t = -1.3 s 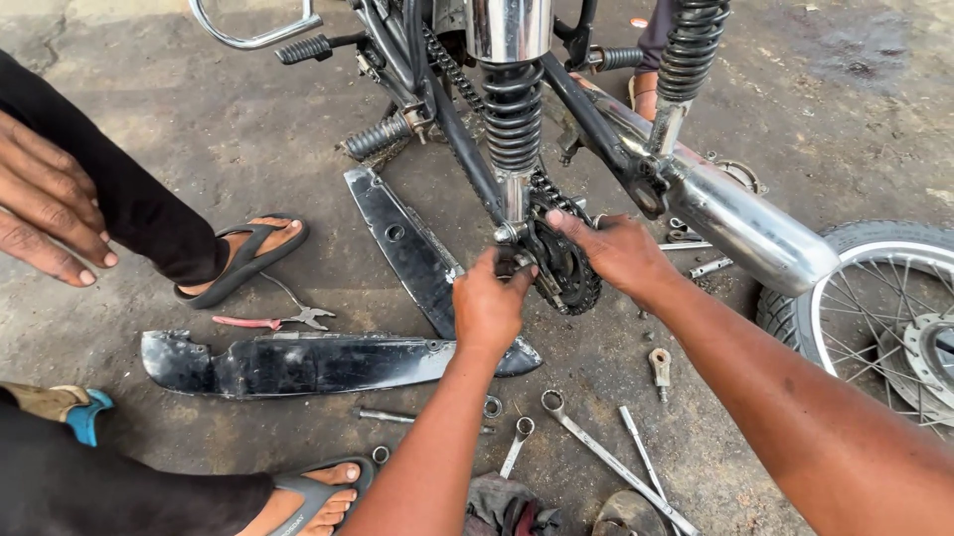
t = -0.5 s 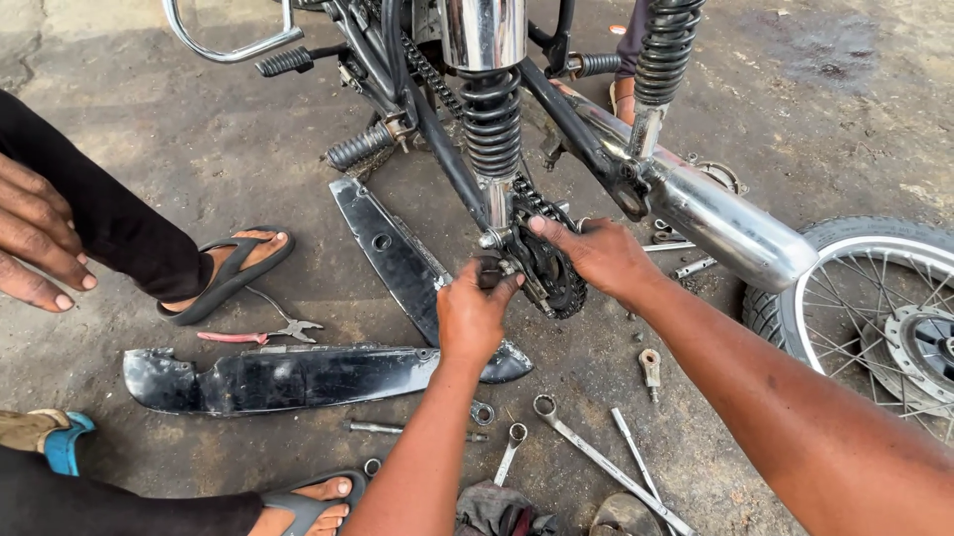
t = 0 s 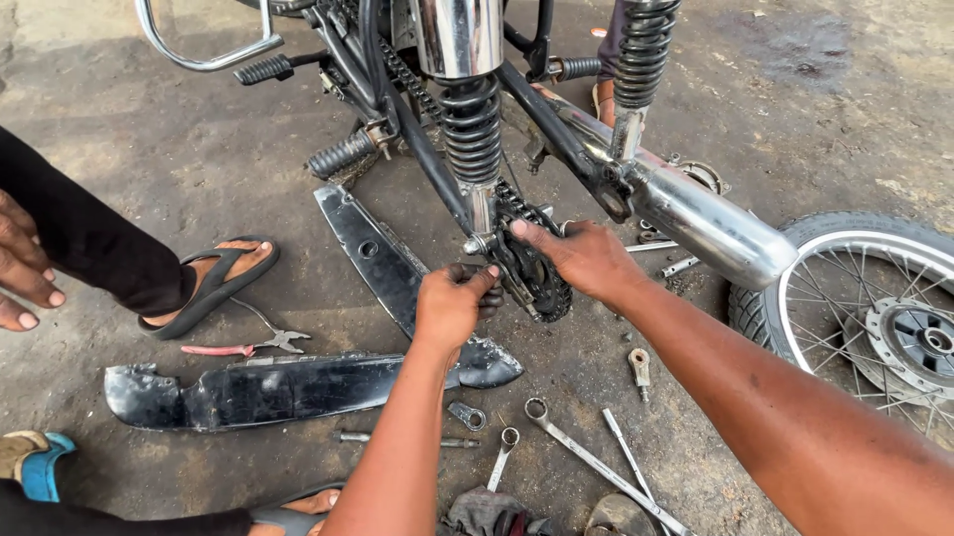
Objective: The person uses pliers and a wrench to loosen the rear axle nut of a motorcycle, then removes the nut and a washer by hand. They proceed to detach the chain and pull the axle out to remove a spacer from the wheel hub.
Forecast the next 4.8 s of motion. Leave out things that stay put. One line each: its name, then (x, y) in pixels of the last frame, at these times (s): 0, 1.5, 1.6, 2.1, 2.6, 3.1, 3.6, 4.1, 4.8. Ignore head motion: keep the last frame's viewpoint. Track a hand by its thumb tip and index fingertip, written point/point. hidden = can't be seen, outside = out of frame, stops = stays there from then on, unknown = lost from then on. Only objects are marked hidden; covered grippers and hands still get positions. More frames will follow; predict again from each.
left hand: (494, 270)/(494, 280) (495, 274)/(492, 278) (490, 273)/(490, 279) (492, 271)/(493, 281) (496, 291)/(478, 271) (499, 288)/(485, 274) (494, 292)/(478, 273) (494, 276)/(486, 286) (493, 285)/(479, 268)
right hand: (520, 232)/(571, 274) (515, 231)/(565, 271) (513, 230)/(562, 262) (515, 234)/(565, 270) (516, 235)/(566, 272) (512, 238)/(567, 277) (513, 239)/(564, 274) (511, 238)/(559, 253) (513, 238)/(552, 269)

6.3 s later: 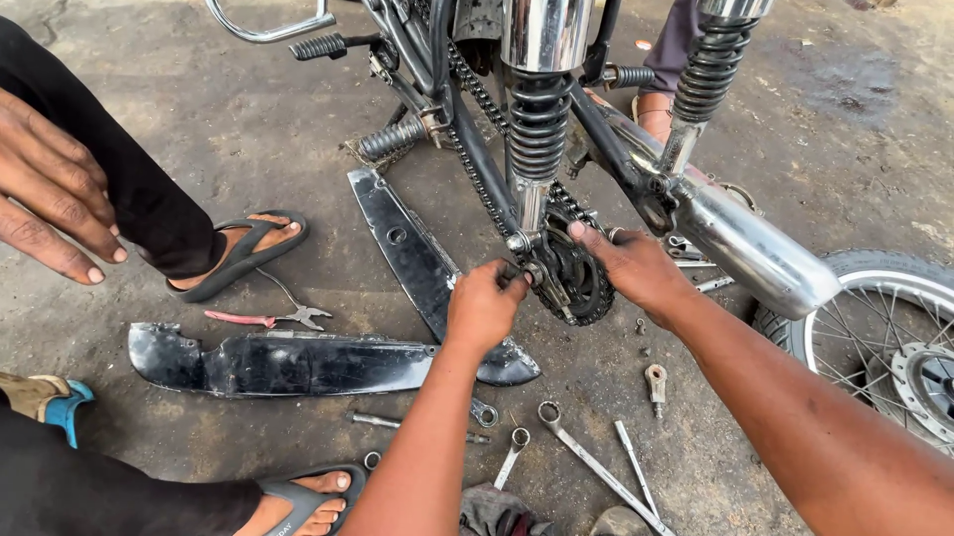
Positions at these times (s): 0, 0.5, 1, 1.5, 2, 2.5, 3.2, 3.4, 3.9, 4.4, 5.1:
long offset ring wrench: (611, 481) (611, 481) (604, 481) (589, 433) (550, 416) (614, 409) (601, 402) (600, 396) (565, 386) (547, 398) (610, 393)
steel axle nut: (514, 275) (533, 271) stops
left hand: (527, 279)/(515, 281) (533, 363)/(504, 360) (594, 452)/(585, 461) (562, 420)/(552, 415) (524, 334)/(519, 338) (563, 321)/(569, 326) (561, 327)/(558, 321) (562, 329)/(561, 325) (549, 336)/(525, 321) (514, 330)/(504, 321) (555, 316)/(558, 319)
right hand: (576, 228)/(607, 260) (581, 220)/(608, 242) (574, 225)/(618, 238) (577, 228)/(623, 242) (573, 234)/(623, 249) (568, 228)/(626, 239) (569, 231)/(625, 239) (569, 230)/(625, 241) (576, 235)/(624, 246) (573, 231)/(614, 255) (570, 239)/(617, 246)

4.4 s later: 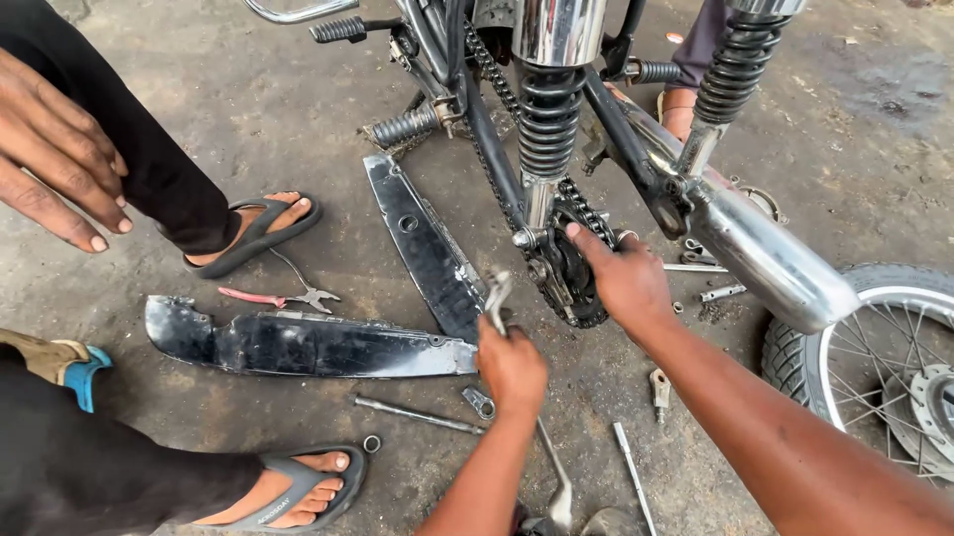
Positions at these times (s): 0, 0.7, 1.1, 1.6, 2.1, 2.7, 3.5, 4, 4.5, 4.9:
long offset ring wrench: (529, 399) (585, 398) (536, 372) (519, 390) (582, 403) (571, 391) (564, 401) (574, 399) (527, 383) (569, 409)
left hand: (511, 326)/(502, 317) (553, 314)/(556, 318) (534, 326)/(515, 316) (498, 332)/(481, 319) (561, 327)/(564, 328) (560, 325)/(547, 321) (547, 330)/(544, 320) (557, 327)/(543, 322) (519, 342)/(492, 316) (545, 336)/(545, 328)
right hand: (574, 230)/(618, 256) (571, 238)/(622, 246) (572, 245)/(619, 264) (571, 254)/(571, 233) (572, 232)/(623, 240) (583, 246)/(581, 220) (576, 250)/(595, 231) (572, 238)/(632, 249) (573, 250)/(590, 227) (588, 253)/(576, 235)

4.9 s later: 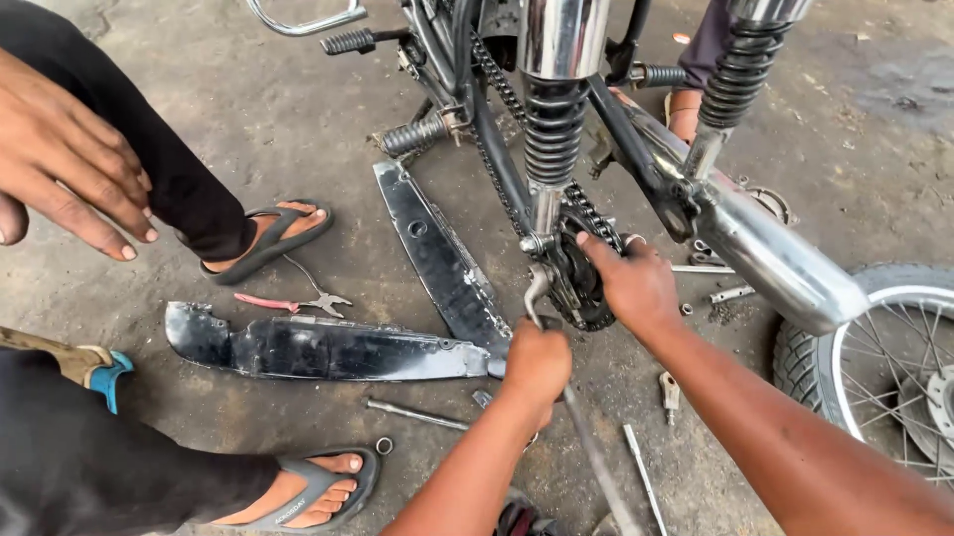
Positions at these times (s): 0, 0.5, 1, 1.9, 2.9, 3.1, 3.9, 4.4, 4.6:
long offset ring wrench: (577, 412) (589, 402) (514, 370) (589, 401) (599, 398) (593, 415) (515, 363) (551, 394) (576, 400)
left hand: (553, 340)/(553, 332) (568, 325)/(554, 324) (502, 332)/(475, 314) (575, 337)/(581, 347) (578, 319)/(577, 327) (574, 359)/(548, 342) (519, 344)/(502, 329) (556, 354)/(536, 334) (578, 363)/(580, 360)
right hand: (595, 258)/(582, 239) (581, 237)/(638, 244) (582, 238)/(642, 242) (580, 256)/(583, 233) (582, 256)/(629, 257) (588, 276)/(592, 254) (577, 254)/(632, 241) (584, 254)/(636, 248) (589, 253)/(641, 249)

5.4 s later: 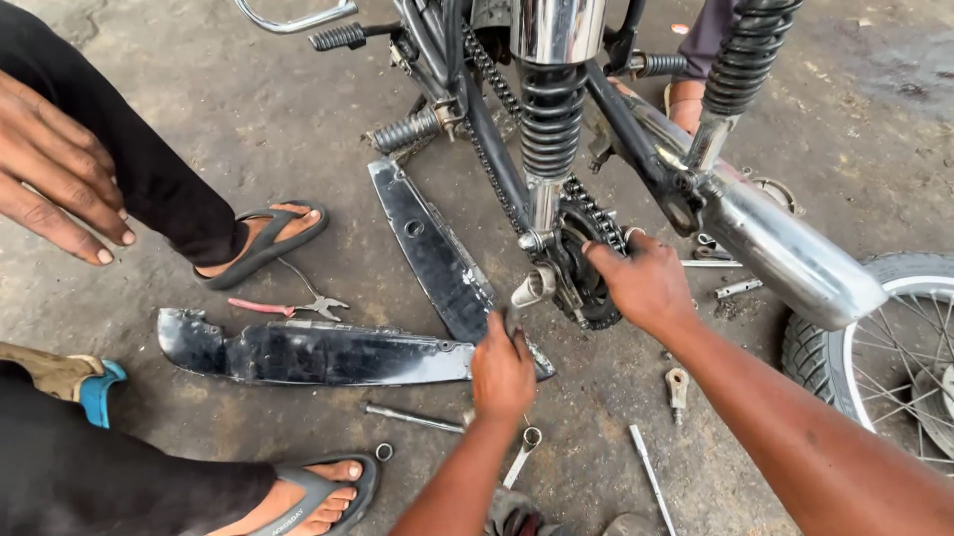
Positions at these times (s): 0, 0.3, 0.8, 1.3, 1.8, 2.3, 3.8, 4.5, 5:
long offset ring wrench: (507, 350) (502, 351) (574, 391) (529, 380) (584, 405) (588, 416) (517, 393) (635, 406) (626, 407)
left hand: (515, 332)/(502, 315) (518, 319)/(504, 298) (574, 355)/(553, 325) (539, 354)/(535, 339) (581, 360)/(580, 350) (576, 348)/(578, 354) (508, 361)/(484, 349) (602, 342)/(611, 354) (602, 343)/(609, 353)
right hand: (586, 260)/(603, 244) (586, 257)/(618, 245) (582, 245)/(632, 248) (596, 263)/(595, 257) (582, 260)/(612, 248) (586, 254)/(640, 246) (595, 254)/(638, 248) (587, 252)/(635, 237) (583, 259)/(633, 246)

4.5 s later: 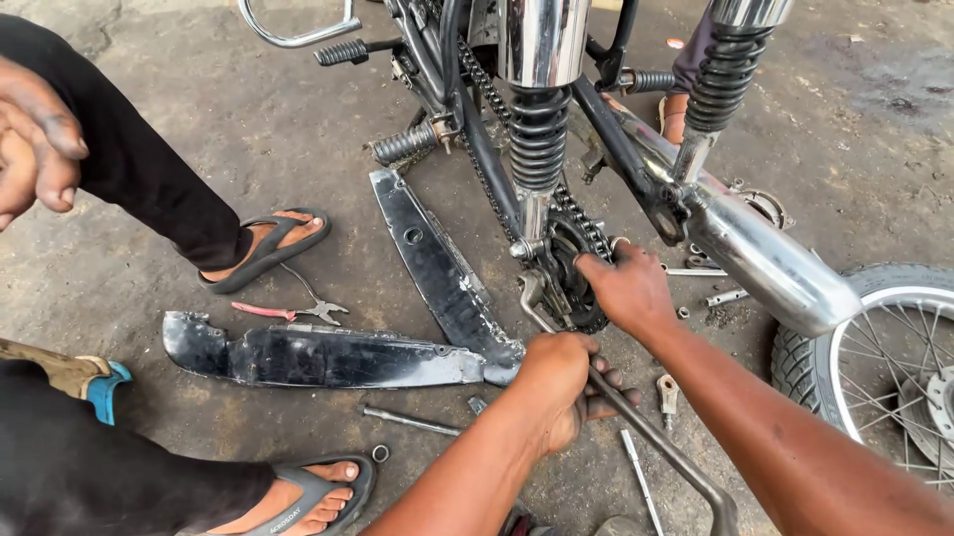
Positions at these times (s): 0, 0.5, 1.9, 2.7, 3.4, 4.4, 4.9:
long offset ring wrench: (622, 404) (613, 404) (556, 428) (504, 356) (570, 406) (593, 406) (585, 413)
left hand: (590, 342)/(599, 353) (591, 343)/(597, 352) (518, 363)/(513, 366) (517, 319)/(506, 304) (550, 355)/(545, 344) (572, 339)/(566, 331) (556, 347)/(551, 342)
right hand: (578, 255)/(625, 242) (574, 261)/(623, 250) (581, 272)/(593, 258) (583, 259)/(624, 252) (576, 259)/(608, 251) (580, 261)/(628, 248) (583, 264)/(622, 257)

